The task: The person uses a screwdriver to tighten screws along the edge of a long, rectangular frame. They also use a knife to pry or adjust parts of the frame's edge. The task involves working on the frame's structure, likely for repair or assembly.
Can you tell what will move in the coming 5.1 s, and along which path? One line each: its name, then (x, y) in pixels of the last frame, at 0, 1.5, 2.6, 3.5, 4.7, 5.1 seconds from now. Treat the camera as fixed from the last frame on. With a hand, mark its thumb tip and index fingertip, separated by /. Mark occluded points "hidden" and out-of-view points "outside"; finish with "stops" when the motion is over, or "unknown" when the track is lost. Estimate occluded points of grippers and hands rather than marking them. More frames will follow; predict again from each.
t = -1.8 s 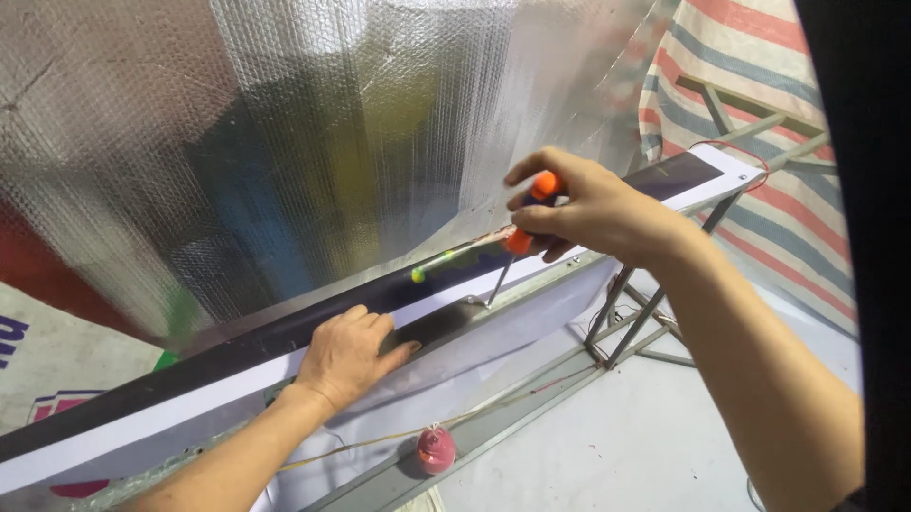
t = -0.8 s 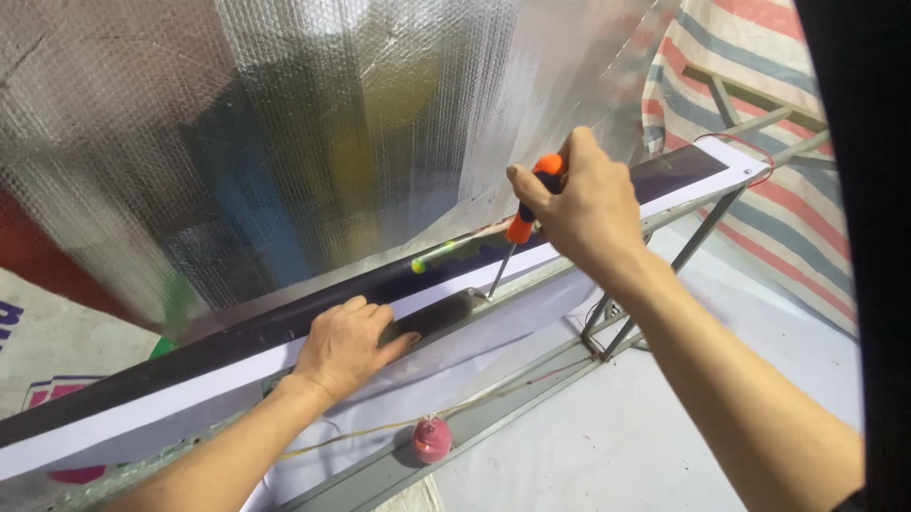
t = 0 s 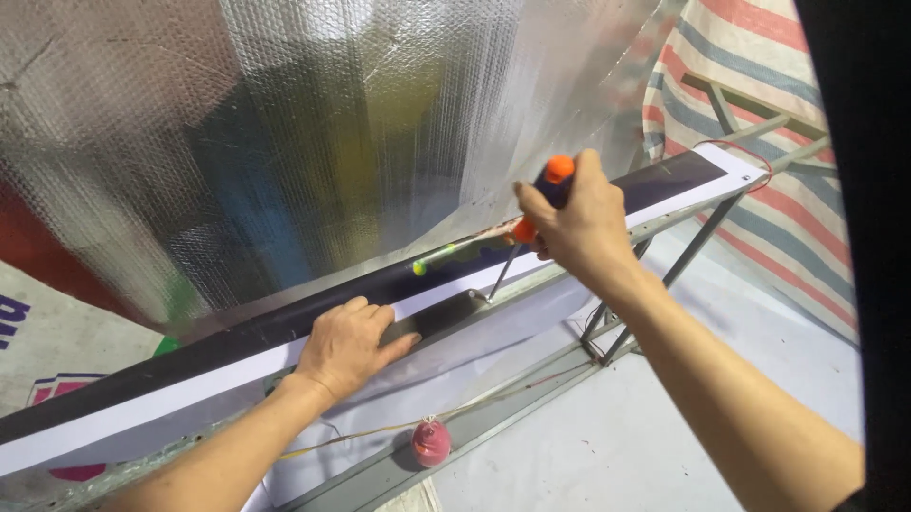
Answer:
right hand: (517, 184)/(555, 185) (538, 184)/(584, 187) (522, 187)/(561, 185) (511, 207)/(537, 181) (537, 216)/(549, 178) (536, 207)/(557, 182)

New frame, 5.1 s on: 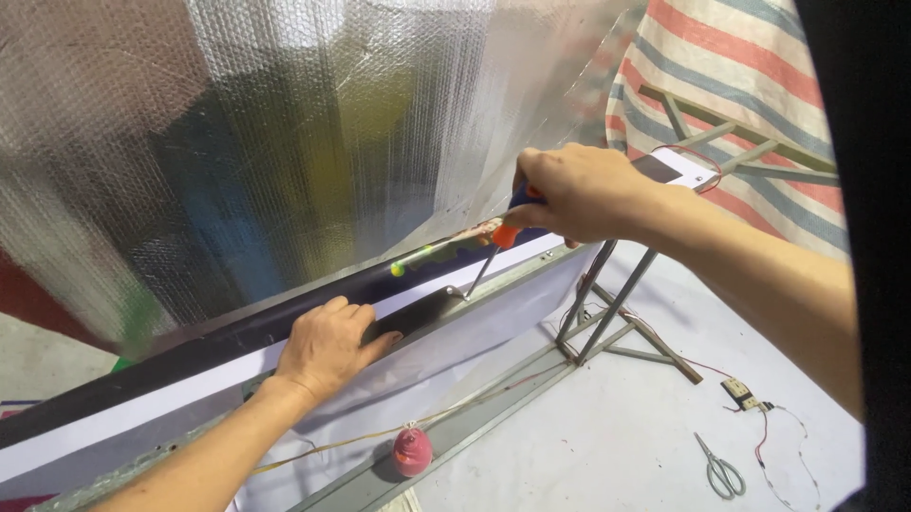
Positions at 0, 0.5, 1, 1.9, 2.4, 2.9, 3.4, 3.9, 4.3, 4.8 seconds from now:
orange and dark blue screwdriver: (505, 235) (500, 234) (498, 234) (497, 234) (492, 239) (488, 245) (491, 239) (513, 231) (497, 235) (486, 236)
right hand: (511, 210)/(529, 187) (508, 220)/(525, 187) (494, 212)/(521, 189) (508, 206)/(513, 183) (505, 226)/(478, 169) (494, 228)/(475, 199) (486, 221)/(502, 182) (521, 207)/(539, 177) (497, 202)/(527, 187) (487, 210)/(498, 175)

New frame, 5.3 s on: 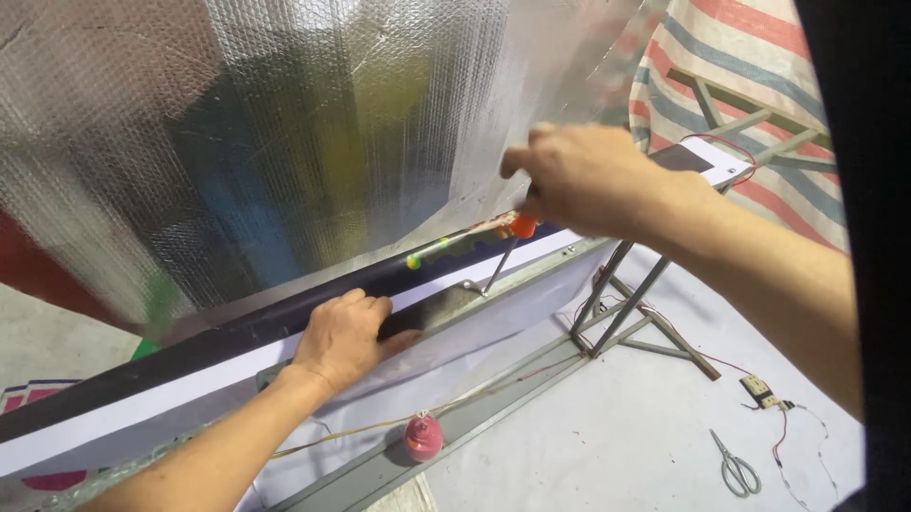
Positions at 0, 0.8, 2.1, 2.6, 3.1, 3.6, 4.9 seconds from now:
orange and dark blue screwdriver: (524, 225) (522, 237) (655, 368) (634, 361) (638, 358) (632, 344) (689, 448)
knife with teal handle: (399, 320) (397, 321) (402, 316) (402, 308) (425, 345) (489, 354) (592, 367)
left hand: (416, 338)/(381, 324) (417, 340)/(377, 322) (412, 332)/(378, 323) (434, 314)/(397, 298) (441, 350)/(403, 349) (519, 336)/(491, 374) (474, 321)/(474, 287)
right hand: (521, 206)/(515, 176) (514, 211)/(550, 197) (707, 359)/(689, 375) (679, 347)/(663, 366) (682, 347)/(669, 364) (683, 280)/(646, 314) (608, 383)/(591, 370)

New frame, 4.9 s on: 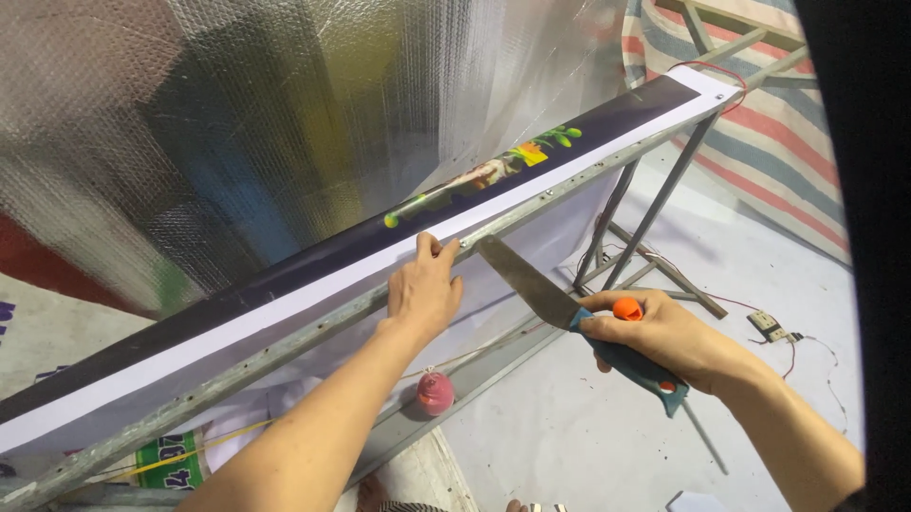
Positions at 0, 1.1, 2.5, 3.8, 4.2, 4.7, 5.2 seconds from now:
orange and dark blue screwdriver: (666, 385) (663, 375) (654, 372) (642, 374) (646, 375) (668, 377) (639, 393)
left hand: (455, 281)/(454, 247) (458, 254)/(461, 246) (466, 242)/(460, 229) (461, 238)/(455, 243) (457, 234)/(450, 235) (460, 251)/(461, 243) (459, 257)/(465, 243)
right hand: (581, 328)/(569, 317) (592, 311)/(574, 306) (585, 317)/(569, 309) (571, 321)/(556, 314) (574, 323)/(558, 319) (587, 318)/(580, 329) (601, 317)/(573, 311)

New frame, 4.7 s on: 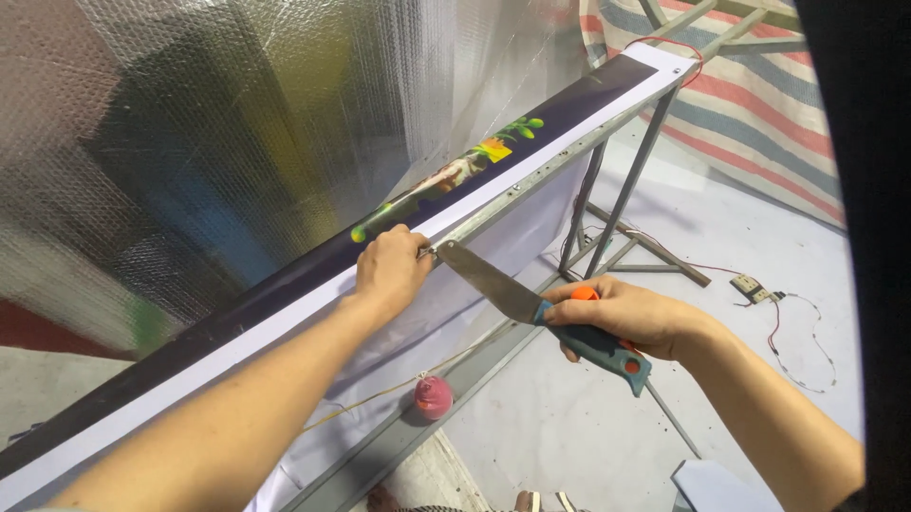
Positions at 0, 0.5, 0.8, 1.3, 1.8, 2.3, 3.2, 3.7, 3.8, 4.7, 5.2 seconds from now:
orange and dark blue screwdriver: (633, 366) (615, 381) (604, 388) (619, 368) (607, 376) (582, 399) (607, 346) (596, 349) (592, 344) (582, 371) (597, 354)
knife with teal handle: (535, 309) (541, 309) (540, 315) (536, 303) (533, 308) (520, 325) (518, 317) (502, 317) (505, 321) (496, 322) (509, 322)
right hand: (548, 314)/(544, 325) (570, 309)/(544, 305) (570, 319)/(545, 315) (555, 301)/(539, 306) (549, 304)/(536, 316) (540, 323)/(525, 334) (528, 348)/(512, 304) (515, 349)/(506, 308) (510, 346)/(506, 315) (516, 369)/(511, 307) (524, 358)/(512, 304)

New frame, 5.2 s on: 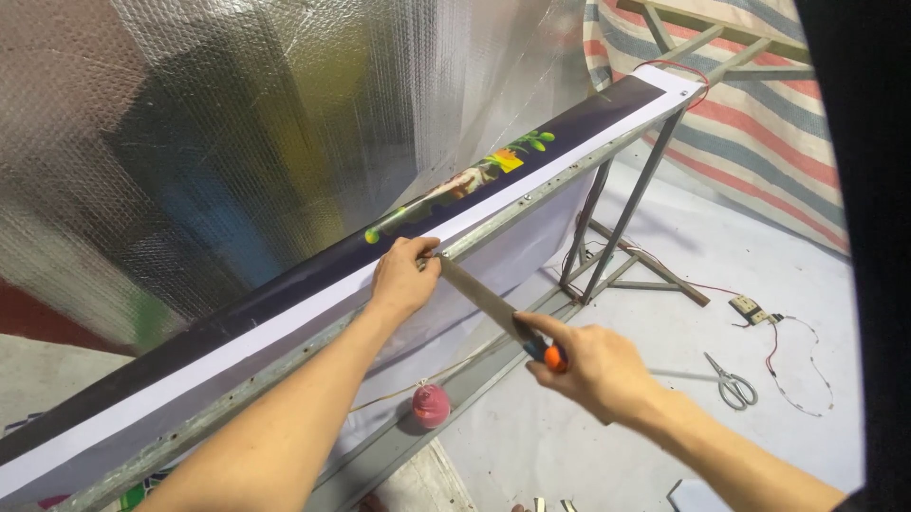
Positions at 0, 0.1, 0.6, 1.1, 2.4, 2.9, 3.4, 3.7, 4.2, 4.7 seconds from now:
orange and dark blue screwdriver: (605, 364) (612, 354) (628, 374) (513, 325) (563, 347) (564, 347) (566, 203) (501, 173) (474, 193) (469, 194)
knife with teal handle: (520, 329) (530, 326) (542, 313) (435, 262) (286, 319) (288, 304) (279, 327) stops
left hand: (433, 263)/(436, 244) (435, 255)/(441, 249) (407, 234)/(412, 244) (455, 262)/(462, 289) (307, 321)/(269, 311) (328, 309)/(300, 299) (427, 302)/(406, 271) (433, 293)/(420, 259) (438, 281)/(433, 255) (435, 283)/(436, 264)
right hand: (532, 365)/(521, 312) (538, 354)/(522, 315) (544, 324)/(524, 301) (442, 310)/(455, 263) (480, 303)/(480, 286) (482, 305)/(483, 288) (556, 105)/(551, 86) (515, 98)/(514, 59) (486, 138)/(488, 108) (470, 136)/(476, 107)

